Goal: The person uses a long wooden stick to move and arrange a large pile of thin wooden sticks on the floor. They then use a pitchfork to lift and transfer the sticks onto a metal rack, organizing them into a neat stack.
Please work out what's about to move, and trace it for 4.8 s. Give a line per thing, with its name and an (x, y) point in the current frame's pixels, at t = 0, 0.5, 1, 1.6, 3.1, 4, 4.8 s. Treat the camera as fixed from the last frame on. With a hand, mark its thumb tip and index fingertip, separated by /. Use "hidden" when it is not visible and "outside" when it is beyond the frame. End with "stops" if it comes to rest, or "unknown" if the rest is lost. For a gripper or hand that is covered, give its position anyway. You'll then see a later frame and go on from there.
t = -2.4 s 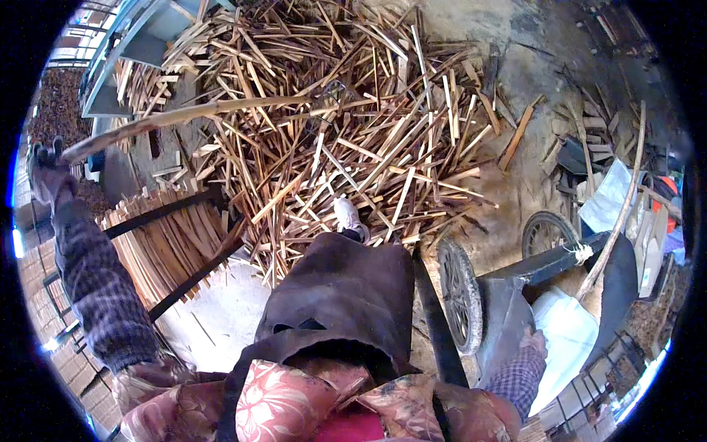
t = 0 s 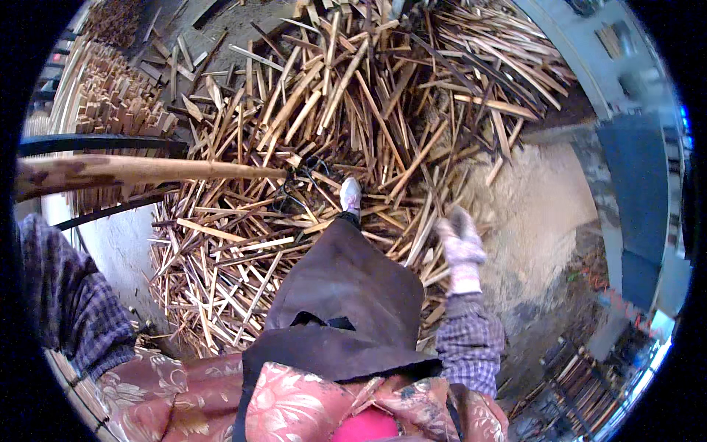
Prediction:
pitchfork with long wooden handle: hidden hidden (240, 268) (321, 328) (465, 93) (505, 86) (503, 84)
right hand: (437, 226)/(455, 212) (295, 162)/(310, 153) (275, 167)/(272, 206) (282, 270)/(288, 277) (472, 49)/(473, 58) (499, 71)/(501, 76) (500, 67)/(496, 70)

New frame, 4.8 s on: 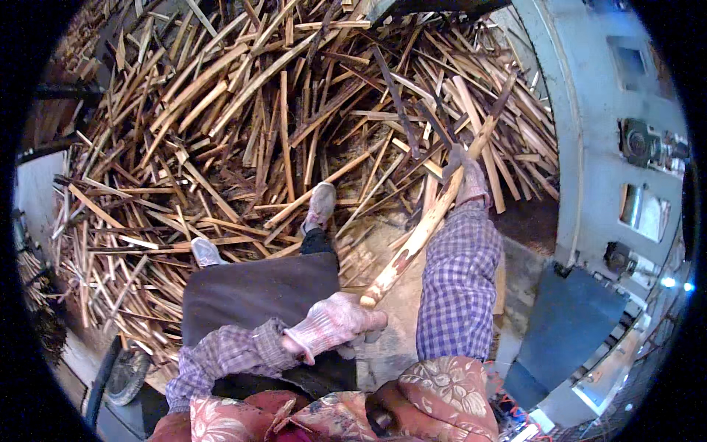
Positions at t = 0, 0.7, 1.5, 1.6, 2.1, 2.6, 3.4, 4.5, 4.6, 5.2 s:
pitchfork with long wooden handle: (447, 197) (430, 205) (419, 162) (410, 169) (325, 289) (394, 205) (209, 286) (248, 243) (245, 244) (268, 225)
bunch of thin wooden sticks: (481, 122) (464, 129) (476, 113) (471, 116) (455, 186) (501, 134) (301, 158) (323, 143) (321, 143) (337, 139)
left hand: (390, 322)/(378, 331) (363, 327)/(355, 323) (321, 312)/(306, 320) (320, 311)/(306, 319) (208, 412)/(199, 397) (182, 400)/(169, 390) (143, 398)/(135, 385) (153, 372)/(143, 360) (151, 375)/(141, 364) (132, 351)/(123, 341)
right hand: (461, 150)/(454, 150) (446, 149)/(440, 155) (416, 140)/(414, 147) (413, 140)/(408, 148) (342, 212)/(338, 218) (403, 178)/(392, 187) (273, 198)/(279, 206) (294, 159)/(296, 173) (275, 176)/(277, 188) (248, 183)/(247, 194)

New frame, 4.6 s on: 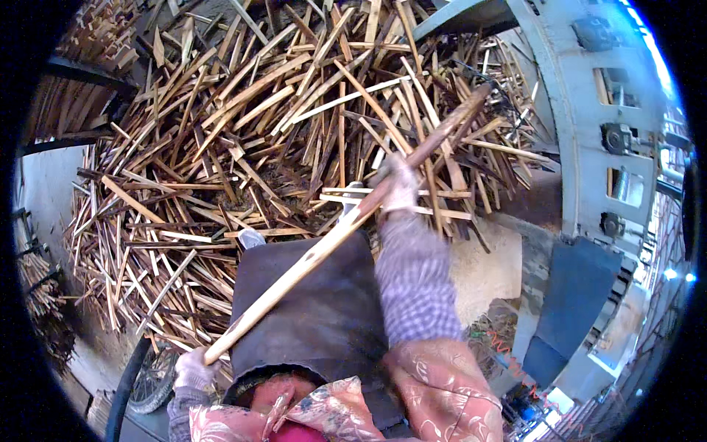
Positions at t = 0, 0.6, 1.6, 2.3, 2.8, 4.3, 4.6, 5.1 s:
pitchfork with long wooden handle: (362, 211) (370, 199) (448, 162) (428, 203) (415, 199) (366, 208) (351, 225) (328, 168)
bunch of thin wooden sticks: (425, 138) (426, 139) (466, 125) (467, 137) (409, 124) (359, 150) (337, 165) (350, 129)
left hand: (221, 362)/(207, 352) (194, 340)/(181, 331) (423, 223)/(422, 236) (371, 337)/(358, 352) (367, 305)/(352, 303) (291, 304)/(277, 305) (271, 308)/(259, 304) (234, 252)/(223, 248)
right hand: (388, 159)/(389, 168) (391, 158)/(386, 167) (449, 137)/(447, 141) (437, 156)/(434, 161) (424, 160)/(416, 165) (391, 169)/(386, 172) (392, 169)/(386, 176) (354, 145)/(354, 151)

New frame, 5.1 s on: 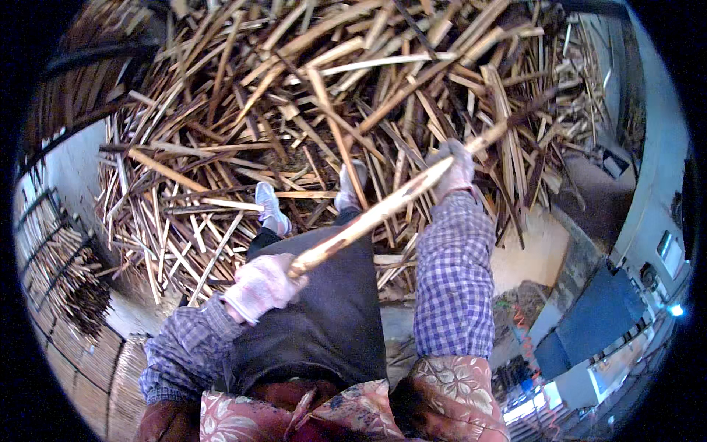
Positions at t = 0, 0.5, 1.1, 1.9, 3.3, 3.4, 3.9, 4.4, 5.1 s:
pitchfork with long wooden handle: (431, 177) (467, 136) (428, 231) (448, 224) (356, 223) (366, 211) (394, 217) (302, 300) (358, 213)
bunch of thin wooden sticks: (464, 133) (514, 132) (462, 175) (467, 150) (417, 150) (421, 149) (420, 161) (323, 204) (403, 143)
left hand: (314, 279)/(297, 267) (342, 226)/(319, 213) (317, 349)/(306, 331) (273, 375)/(250, 355) (179, 328)/(163, 310) (184, 315)/(168, 303) (280, 306)/(263, 284) (221, 354)/(210, 337) (251, 271)/(237, 258)
right hand: (454, 140)/(453, 146) (471, 115)/(465, 122) (465, 179)/(460, 184) (483, 164)/(478, 168) (351, 202)/(351, 209) (370, 190)/(368, 198) (408, 187)/(405, 193) (357, 250)/(356, 262) (384, 189)/(382, 195)

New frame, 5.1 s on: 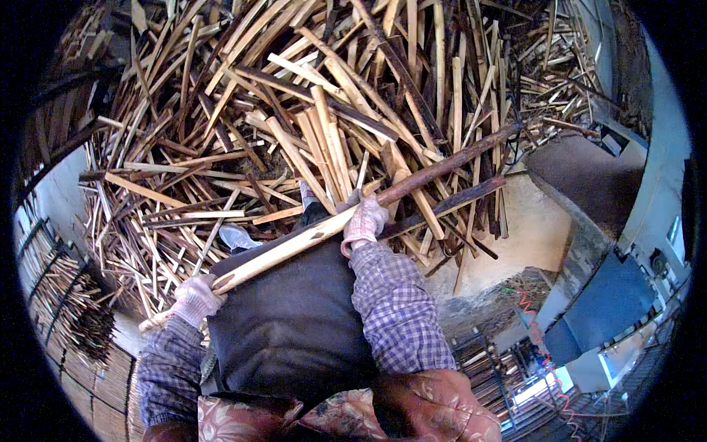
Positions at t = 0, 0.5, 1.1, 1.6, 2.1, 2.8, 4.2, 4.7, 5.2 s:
pitchfork with long wooden handle: (337, 223) (328, 221) (264, 379) (325, 328) (339, 315) (388, 276) (318, 354) (350, 285) (361, 262)
bunch of thin wooden sticks: (381, 138) (370, 140) (296, 245) (361, 195) (366, 190) (380, 161) (337, 211) (368, 170) (323, 137)
left hand: (229, 301)/(214, 287) (228, 295)/(215, 273) (181, 413)/(166, 396) (217, 398)/(204, 380) (183, 389)/(175, 383) (292, 393)/(267, 376) (235, 434)/(225, 410) (232, 383)/(215, 374) (221, 332)/(210, 320)
right hand: (365, 190)/(364, 197) (369, 179)/(366, 184) (263, 365)/(262, 364) (346, 300)/(341, 304) (355, 307)/(353, 311) (372, 242)/(371, 242) (343, 290)/(338, 299) (374, 237)/(368, 245) (384, 228)/(381, 236)

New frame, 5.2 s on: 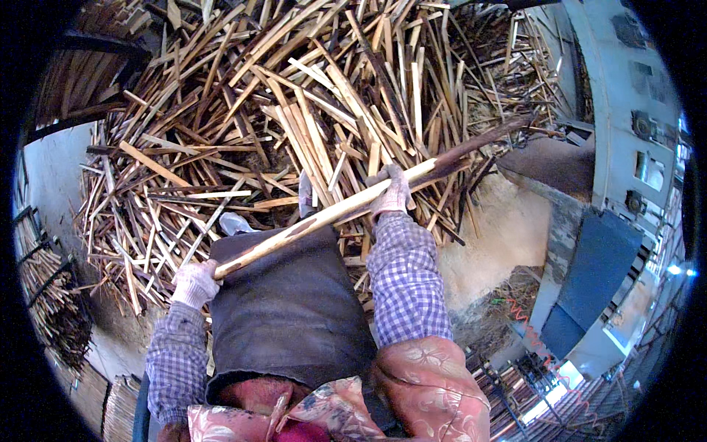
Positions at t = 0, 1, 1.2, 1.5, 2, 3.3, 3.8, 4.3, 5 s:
pitchfork with long wooden handle: (370, 197) (294, 299) (262, 296) (129, 320) (79, 363) (64, 335) (62, 330) (66, 325) (82, 362)
left hand: (221, 287)/(211, 274) (201, 398)/(195, 394) (203, 382)/(198, 379) (148, 395)/(144, 392) unknown
right hand: (388, 169)/(385, 177) (351, 209)/(349, 220) (322, 183)/(326, 199) (132, 171)/(137, 194) (73, 279)/(75, 280) (63, 258)/(66, 263) (70, 253)/(70, 257) (74, 257)/(75, 263) (77, 322)/(80, 327)

